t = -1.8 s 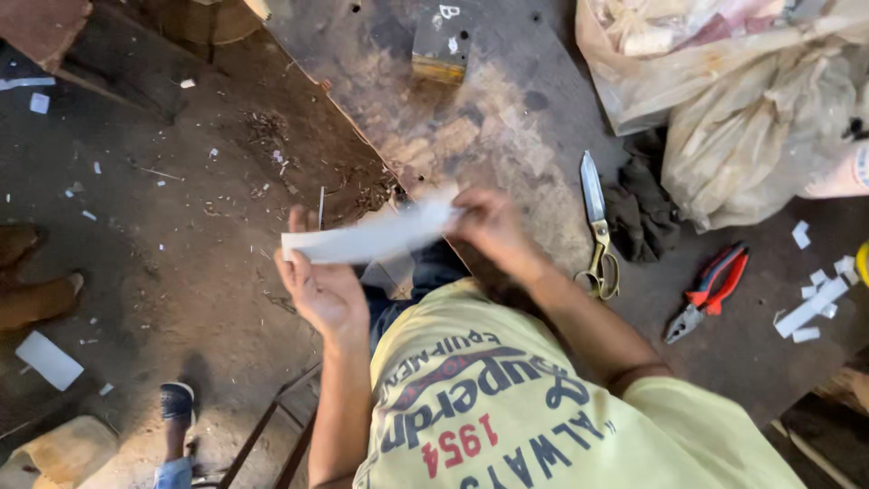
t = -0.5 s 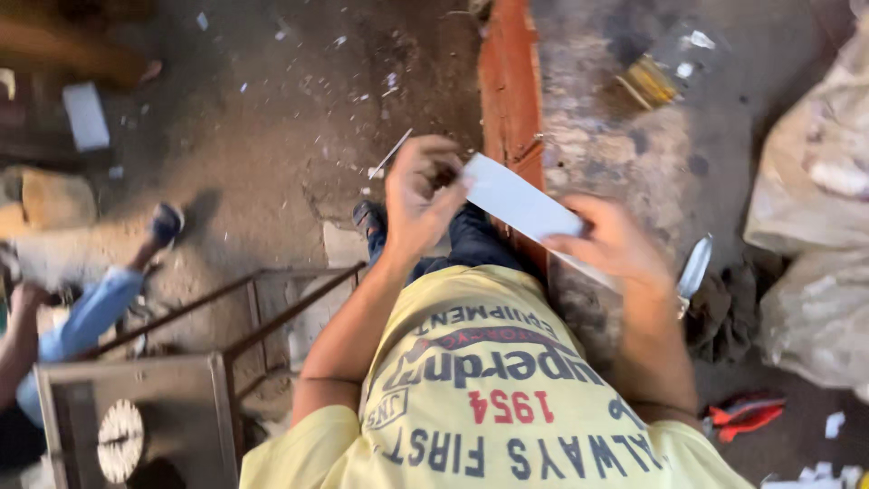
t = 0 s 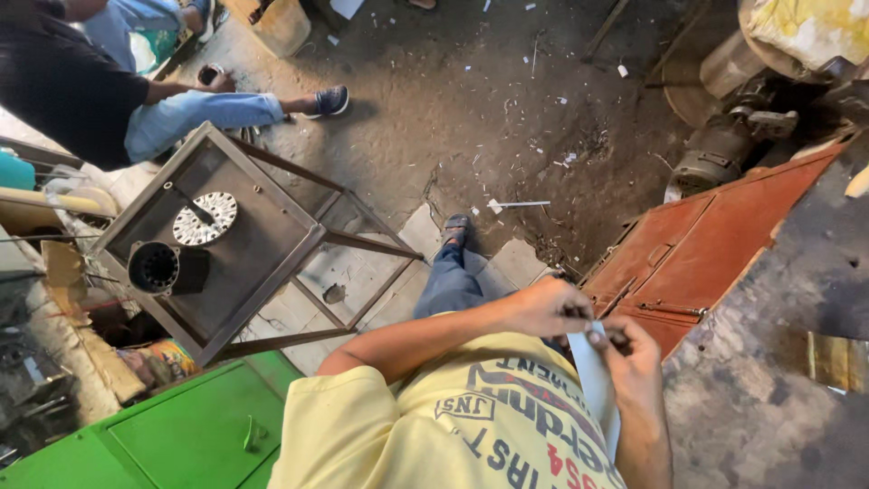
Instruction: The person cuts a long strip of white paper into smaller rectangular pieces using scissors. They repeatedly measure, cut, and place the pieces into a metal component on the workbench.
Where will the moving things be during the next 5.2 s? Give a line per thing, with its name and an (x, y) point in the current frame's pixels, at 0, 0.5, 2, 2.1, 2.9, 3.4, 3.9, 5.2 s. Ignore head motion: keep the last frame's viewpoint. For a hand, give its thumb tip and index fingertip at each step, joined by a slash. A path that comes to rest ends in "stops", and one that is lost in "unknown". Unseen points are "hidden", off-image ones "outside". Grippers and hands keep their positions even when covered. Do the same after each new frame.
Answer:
long white paper strip: (599, 387) (583, 365) (597, 379) (593, 381) (585, 383) (590, 384) (591, 383) (569, 375)
left hand: (585, 326)/(585, 329) (560, 315)/(555, 315) (567, 344)/(571, 337) (565, 343)/(567, 337) (559, 340)/(562, 334) (568, 342)/(570, 339) (561, 342)/(561, 338) (553, 340)/(559, 337)
right hand: (591, 334)/(595, 325) (581, 309)/(576, 304) (588, 339)/(584, 330) (583, 338)/(579, 334) (572, 346)/(569, 340) (583, 349)/(578, 340) (579, 350)/(574, 342) (564, 349)/(564, 346)

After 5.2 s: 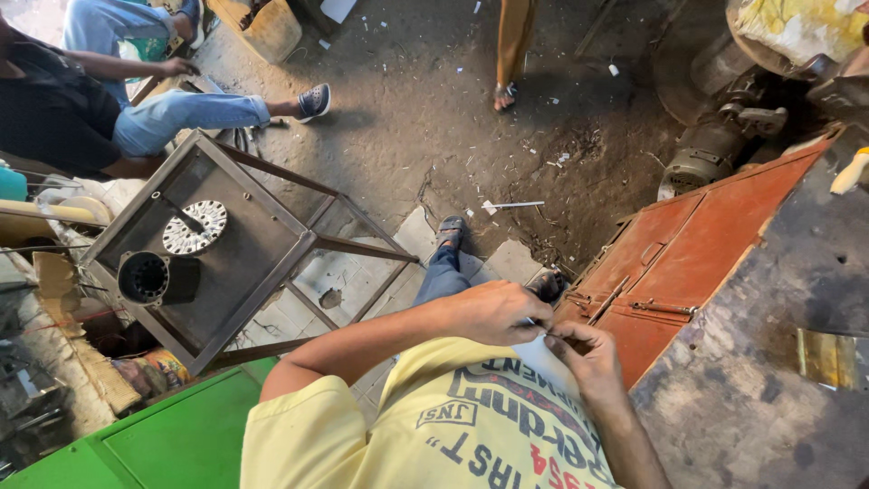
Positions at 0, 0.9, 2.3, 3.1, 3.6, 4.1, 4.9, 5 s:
long white paper strip: (554, 369) (552, 367) (578, 397) (587, 391) (578, 391) (577, 398) (571, 383) (571, 380)
left hand: (537, 334)/(543, 332) (528, 337)/(529, 334) (580, 349)/(584, 345) (582, 361)/(595, 355) (586, 373)/(596, 367) (581, 380)/(592, 375) (586, 369)/(593, 363) (585, 367)/(592, 359)
right hand: (549, 344)/(549, 341) (544, 348)/(539, 345) (557, 358)/(552, 351) (567, 368)/(567, 362) (573, 380)/(566, 374) (574, 389)/(568, 379) (570, 379)/(564, 370) (571, 376)/(567, 369)

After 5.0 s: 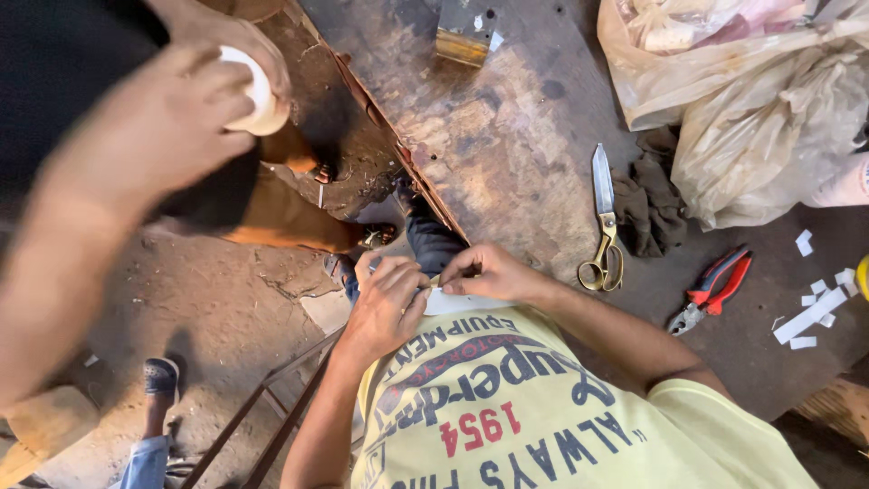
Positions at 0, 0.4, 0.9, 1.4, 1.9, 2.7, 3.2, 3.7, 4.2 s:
long white paper strip: (444, 302) (444, 302) (437, 303) (426, 290) (430, 279) (426, 278) (420, 280) (414, 275) (408, 278)
right hand: (447, 292)/(443, 288) (447, 295)/(439, 291) (447, 290)/(447, 288) (452, 269)/(451, 269) (466, 254)/(461, 250) (461, 251)/(457, 249) stops

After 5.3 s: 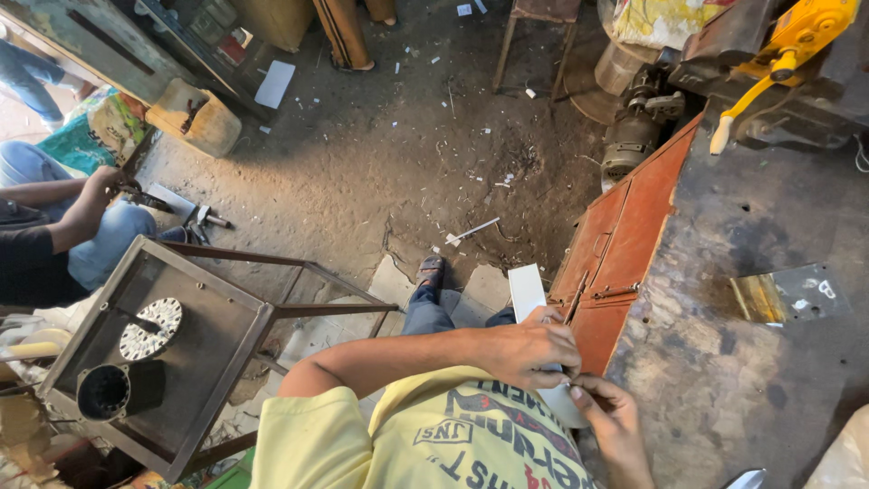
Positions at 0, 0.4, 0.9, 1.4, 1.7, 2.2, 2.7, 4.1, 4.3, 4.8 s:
long white paper strip: (543, 350) (540, 351) (540, 348) (541, 354) (537, 340) (536, 316) (551, 319) (458, 282) (532, 294) (604, 336)
left hand: (560, 387)/(566, 380) (560, 384)/(563, 377) (563, 389)/(565, 383) (564, 389)/(569, 382) (563, 390)/(569, 381) (558, 371)/(567, 364) (572, 366)/(580, 358) (490, 335)/(496, 327) (550, 358)/(558, 349) (623, 422)/(631, 413)
right hand: (576, 394)/(570, 385) (574, 395)/(571, 387) (578, 399)/(572, 388) (574, 395)/(571, 389) (575, 399)/(572, 387) (573, 391)/(577, 381) (567, 377)/(566, 375) (498, 344)/(499, 343) (549, 369)/(550, 369) (601, 433)/(597, 423)

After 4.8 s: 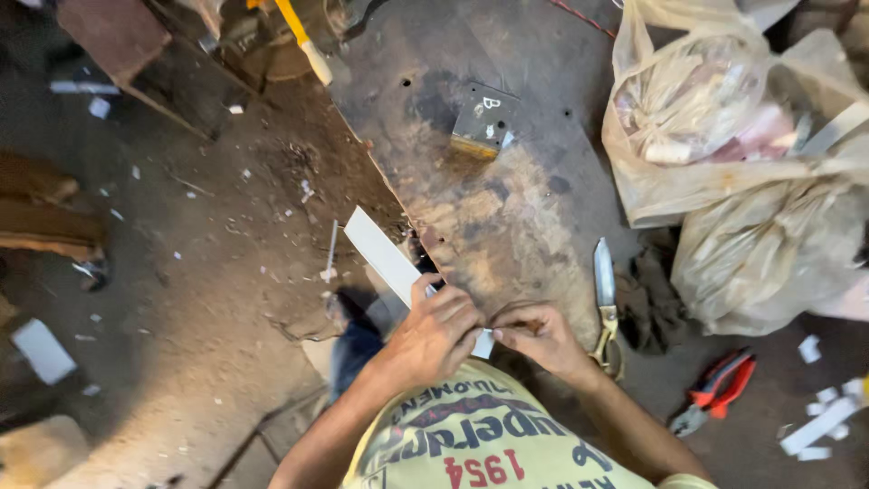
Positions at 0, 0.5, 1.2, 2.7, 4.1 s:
long white paper strip: (414, 285) (417, 275) (407, 274) (477, 278) (495, 269)
left hand: (477, 332)/(475, 320) (471, 320)/(471, 311) (474, 322)/(475, 311) (433, 289)/(431, 282) (409, 285)/(403, 281)
right hand: (498, 332)/(491, 327) (492, 319)/(486, 317) (487, 321)/(485, 319) (536, 276)/(532, 274) (672, 279)/(671, 274)

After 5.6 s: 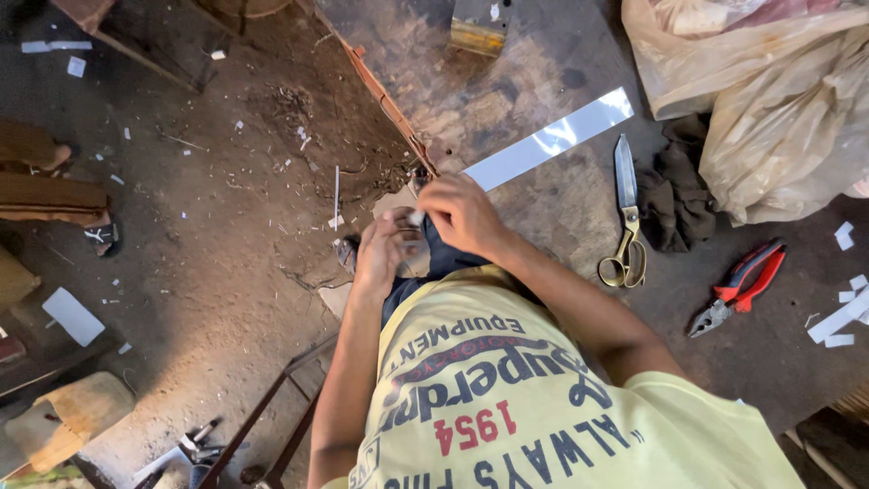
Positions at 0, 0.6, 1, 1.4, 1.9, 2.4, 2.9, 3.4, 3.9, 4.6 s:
long white paper strip: (543, 144) (543, 144) (516, 168) (515, 166) (519, 164) (527, 167) (528, 166) (530, 169) (535, 163) (535, 163)
brass-handled scissors: (630, 217) (630, 217) (630, 217) (630, 217) (620, 240) (507, 284) (484, 262) (487, 263) (566, 202) (555, 184)
small white paper template piece: (415, 217) (438, 215) (438, 207) (439, 205) (442, 203) (448, 200) (451, 198) (453, 201) (466, 201) (463, 39)
small white paper rectangle: hidden hidden hidden hidden hidden hidden hidden hidden (468, 214) (505, 141)
left hand: (390, 217)/(410, 214) (433, 213)/(432, 206) (440, 211)/(429, 197) (442, 208)/(431, 188) (440, 205)/(430, 187) (445, 204)/(436, 186) (449, 204)/(436, 185) (450, 207)/(439, 188) (462, 207)/(454, 174) outside
right hand: (432, 209)/(424, 206) (487, 215)/(487, 185) (468, 231)/(463, 195) (539, 221)/(542, 202) (611, 283)/(628, 262) (529, 305)/(517, 319) (493, 282)/(499, 303) (485, 292)/(498, 306) (557, 250)/(570, 230) (501, 153)/(505, 140)

